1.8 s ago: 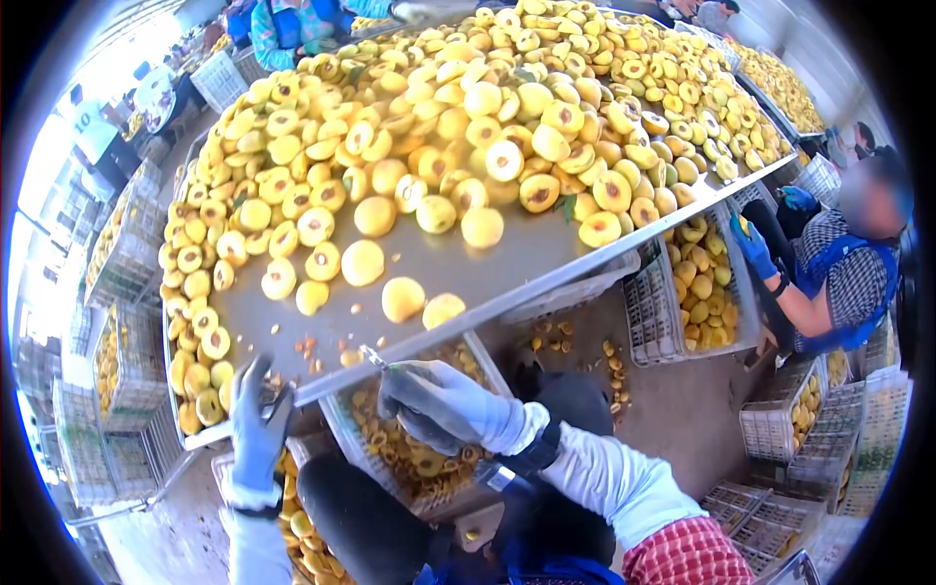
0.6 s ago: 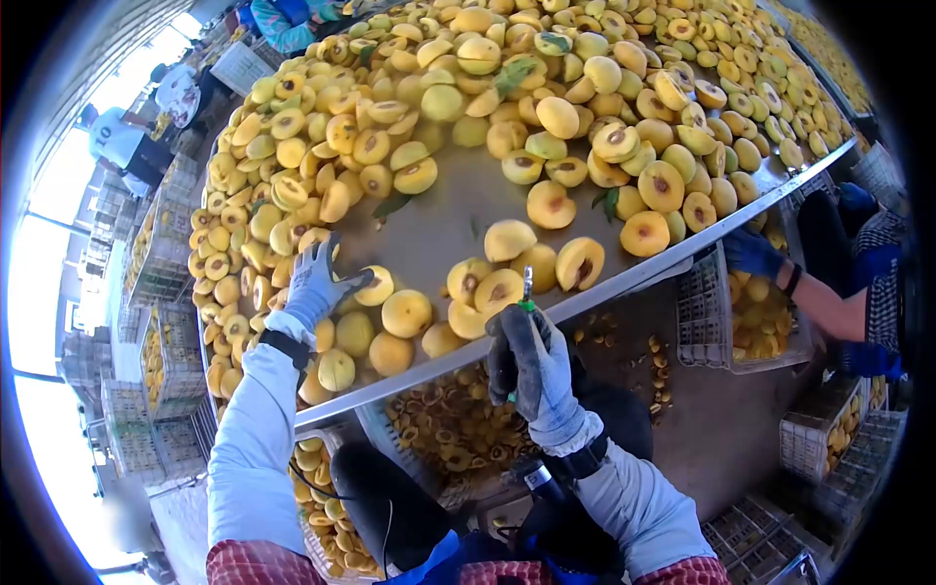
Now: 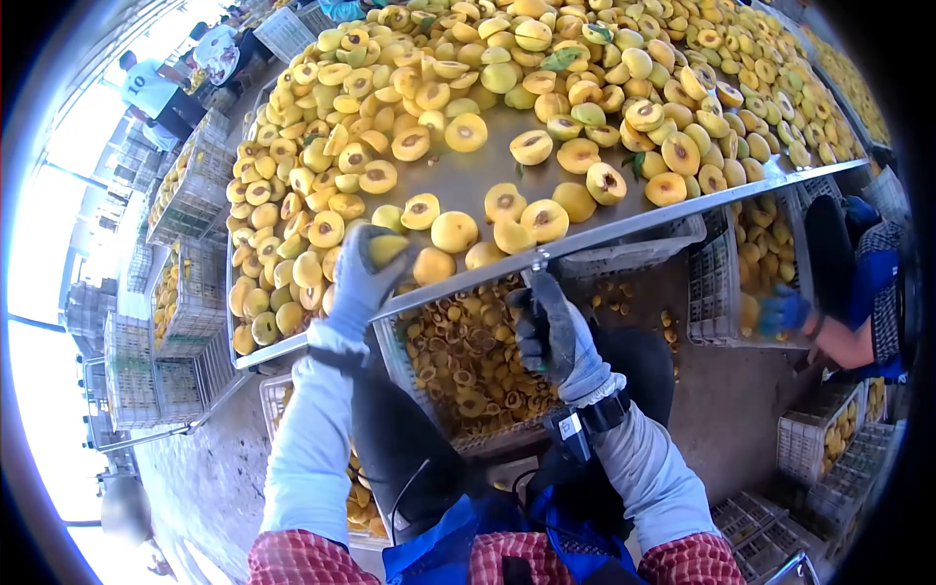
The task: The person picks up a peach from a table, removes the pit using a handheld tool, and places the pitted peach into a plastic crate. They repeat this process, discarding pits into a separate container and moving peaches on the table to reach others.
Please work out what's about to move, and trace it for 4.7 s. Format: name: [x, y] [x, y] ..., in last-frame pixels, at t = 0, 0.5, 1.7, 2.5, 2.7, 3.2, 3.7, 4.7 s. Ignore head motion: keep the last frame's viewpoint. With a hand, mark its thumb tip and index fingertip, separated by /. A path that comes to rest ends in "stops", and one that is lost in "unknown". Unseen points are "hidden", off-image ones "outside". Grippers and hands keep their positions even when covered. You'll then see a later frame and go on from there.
green-collared metal pitting tool: [538, 278] [492, 409] [499, 424] [481, 439] [483, 431] [481, 440] [470, 461] [456, 450]
yellow peach half: [386, 250] [451, 413] [463, 405] [453, 426] [457, 422] [469, 420] [465, 428] [367, 529]
left hand: [411, 257]/[387, 238] [422, 404]/[443, 381] [463, 407]/[454, 383] [457, 424]/[442, 404] [452, 423]/[456, 393] [481, 419]/[476, 397] [476, 432]/[471, 406] [368, 533]/[351, 529]
right hand: [544, 273]/[515, 309] [470, 436]/[475, 410] [479, 431]/[492, 413] [478, 455]/[477, 442] [483, 442]/[476, 432] [489, 443]/[471, 467] [486, 446]/[463, 479] [465, 442]/[454, 470]

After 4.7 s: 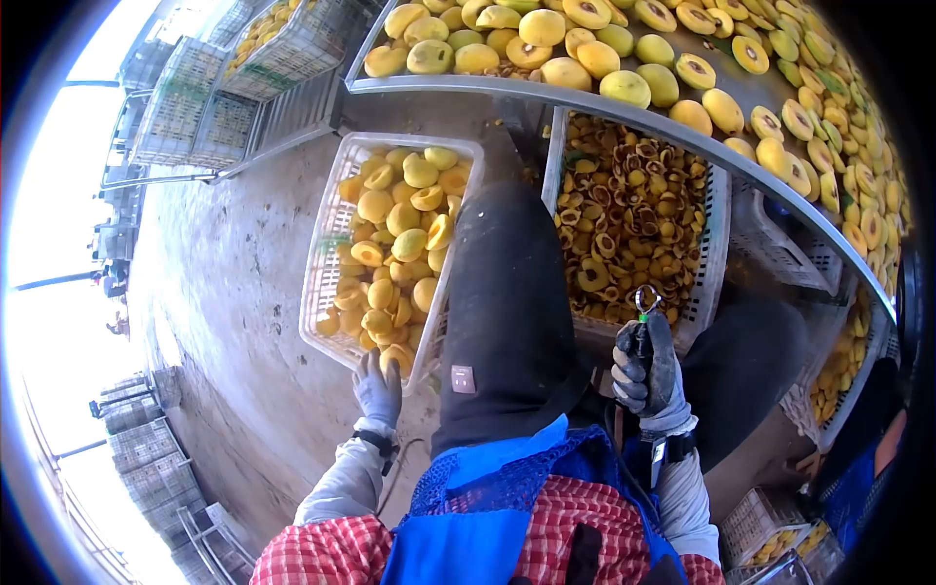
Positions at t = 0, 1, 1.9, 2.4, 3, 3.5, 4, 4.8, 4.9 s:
green-collared metal pitting tool: [643, 317] [727, 267] [748, 127] [678, 239] [672, 285] [691, 254] [711, 235] [674, 292] [676, 287]
greenish-yellow peach half: [624, 89] [704, 135] [627, 152] [669, 208] [410, 218] hidden hidden hidden hidden
yellow peach half: [566, 75] [566, 75] [566, 75] [566, 75] [566, 75] [579, 73] [705, 193] [693, 258] [691, 250]
left hand: [395, 364]/[375, 350] [726, 170]/[720, 99] [598, 88]/[638, 114] [685, 172]/[685, 180] [420, 223]/[404, 209] [594, 99]/[558, 59] [720, 188]/[694, 153] [705, 248]/[699, 230] [702, 246]/[694, 223]
right hand: [660, 314]/[625, 341] [728, 273]/[698, 272] [727, 136]/[730, 135] [676, 254]/[668, 251] [684, 282]/[662, 308] [701, 253]/[666, 271] [711, 240]/[707, 239] [668, 303]/[650, 303] [674, 293]/[652, 294]

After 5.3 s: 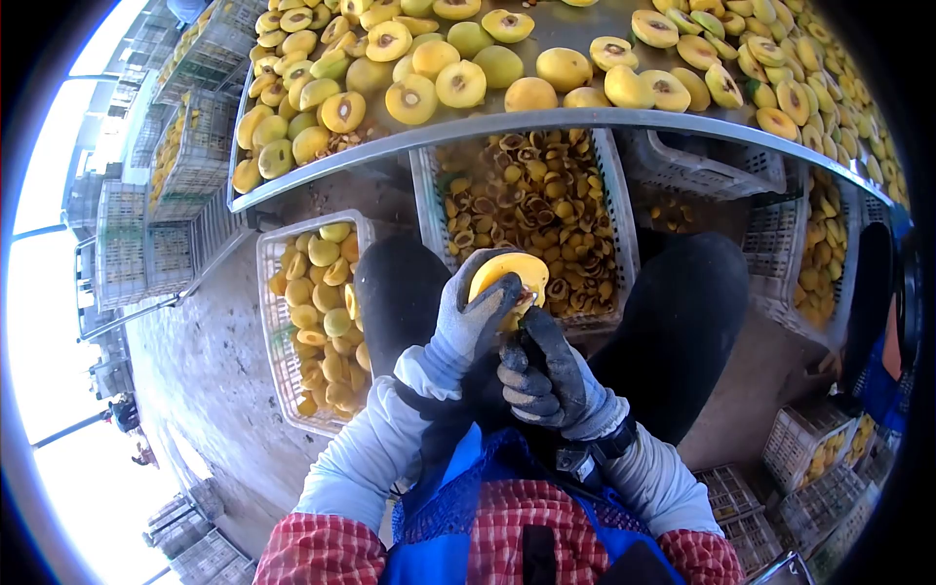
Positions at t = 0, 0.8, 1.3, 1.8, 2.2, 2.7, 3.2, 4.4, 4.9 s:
green-collared metal pitting tool: [525, 316] [519, 328] [549, 270] [664, 231] [634, 285] [615, 343] [605, 358] [563, 305] [601, 286]
yellow peach half: [509, 285] [304, 327] hidden hidden hidden hidden hidden hidden hidden
yellow peach half: [411, 99] [411, 99] [423, 86] [610, 241] [600, 266] [598, 306] [608, 325] hidden hidden
left hand: [517, 283]/[515, 254] [316, 329]/[291, 319] [431, 111]/[413, 63] [607, 264]/[605, 173] [608, 261]/[599, 227] [590, 284]/[596, 259] [614, 306]/[621, 281] [399, 227]/[366, 194] [657, 101]/[661, 64]
right hand: [538, 309]/[514, 361] [540, 315]/[515, 366] [553, 282]/[523, 280] [644, 243]/[622, 214] [610, 306]/[639, 271] [602, 357]/[621, 353] [601, 391]/[592, 378] [572, 299]/[548, 341] [575, 313]/[577, 293]

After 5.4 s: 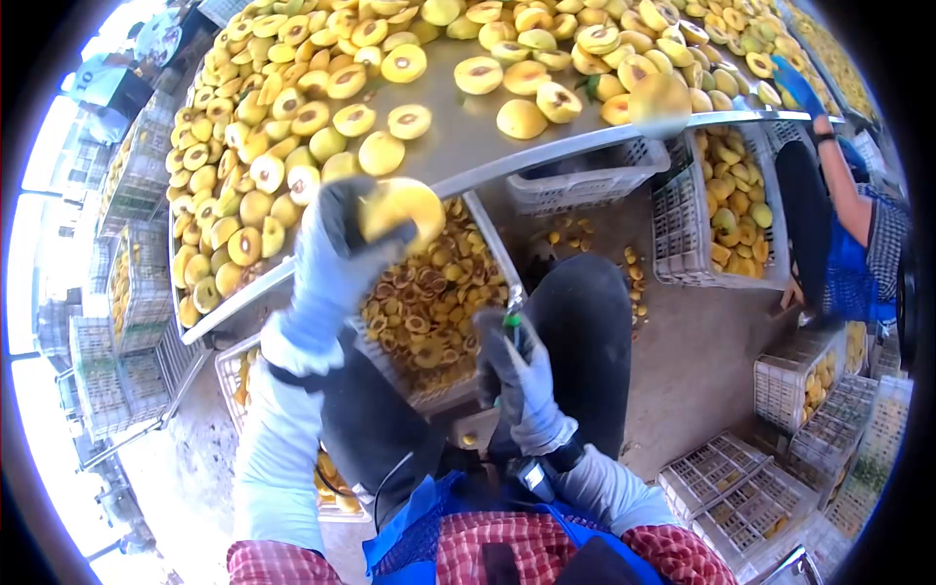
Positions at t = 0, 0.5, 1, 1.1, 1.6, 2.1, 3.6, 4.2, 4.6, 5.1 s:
green-collared metal pitting tool: [513, 319] [483, 336] [462, 390] [460, 391] [463, 381] [449, 390] [419, 425] [424, 425] [447, 382] [440, 345]
large yellow peach half: [401, 214] [427, 353] [437, 362] [437, 365] [441, 357] [437, 364] [362, 404] hidden hidden hidden
left hand: [401, 229]/[375, 188] [405, 335]/[424, 314] [425, 367]/[420, 337] [424, 370]/[421, 341] [429, 348]/[429, 324] [432, 358]/[429, 339] [363, 405]/[369, 377] [410, 385]/[413, 363] [427, 368]/[428, 352] [400, 192]/[372, 170]
right hand: [488, 335]/[485, 320] [462, 356]/[469, 340] [452, 416]/[451, 386] [454, 417]/[451, 389] [452, 398]/[450, 378] [447, 405]/[444, 410] [432, 412]/[436, 456] [432, 402]/[426, 444] [448, 378]/[434, 417] [445, 342]/[425, 376]

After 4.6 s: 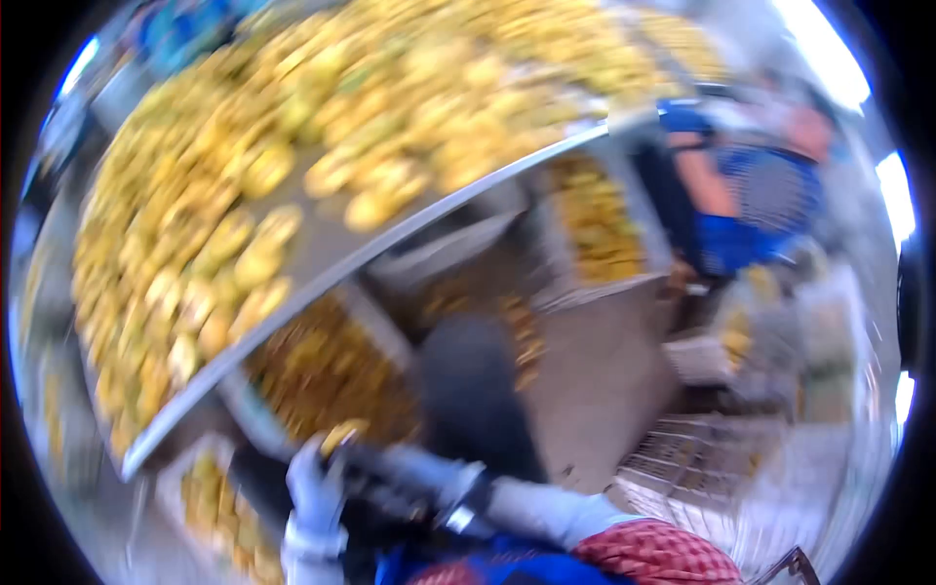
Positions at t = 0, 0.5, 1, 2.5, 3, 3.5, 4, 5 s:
green-collared metal pitting tool: [360, 456] [347, 428] [348, 376] [326, 442] [290, 427] [319, 455] [329, 464] [323, 466]
pale yellow peach half: [184, 363] [184, 363] [184, 363] [189, 350] [274, 413] [297, 443] [307, 455] [309, 450]
left hand: [342, 451]/[338, 436] [281, 300]/[253, 283] [284, 360]/[256, 331] [194, 356]/[168, 341] [258, 402]/[247, 394] [276, 442]/[273, 426] [285, 455]/[281, 438] [298, 442]/[294, 422]
right hand: [359, 452]/[360, 488] [350, 424]/[343, 459] [335, 392]/[329, 397] [332, 438]/[332, 473] [296, 443]/[294, 426] [320, 470]/[312, 457] [330, 479]/[319, 467] [325, 469]/[333, 500]

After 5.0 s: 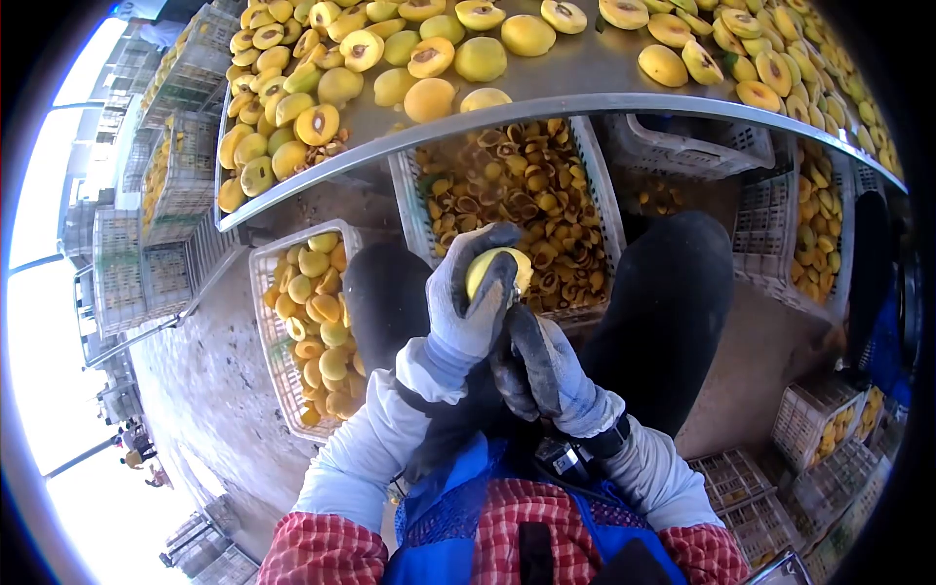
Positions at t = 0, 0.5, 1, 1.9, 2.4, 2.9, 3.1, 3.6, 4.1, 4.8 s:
green-collared metal pitting tool: [516, 304] [514, 320] [496, 345] [500, 338] [479, 330] [496, 258] [524, 202] [464, 267] [477, 313] [497, 271]
pale yellow peach half: [499, 275] [521, 299] [495, 318] [309, 372] hidden hidden hidden hidden hidden hidden
golden peach half: [317, 124] [317, 124] [317, 124] [317, 124] [317, 124] [329, 114] [377, 146] [431, 249] [466, 285] hidden
left hand: [503, 258]/[505, 232] [514, 273]/[526, 262] [476, 282]/[527, 278] [314, 373]/[301, 363] [337, 368]/[331, 366] [332, 124]/[320, 99] [380, 156]/[370, 119] [395, 242]/[428, 228] [448, 271]/[470, 256] [337, 172]/[314, 155]
right hand: [521, 310]/[498, 351] [523, 314]/[508, 367] [518, 328]/[495, 382] [516, 325]/[494, 374] [487, 318]/[470, 360] [502, 261]/[484, 281] [500, 220]/[494, 218] [457, 280]/[465, 268] [473, 342]/[459, 344] [506, 299]/[479, 304]

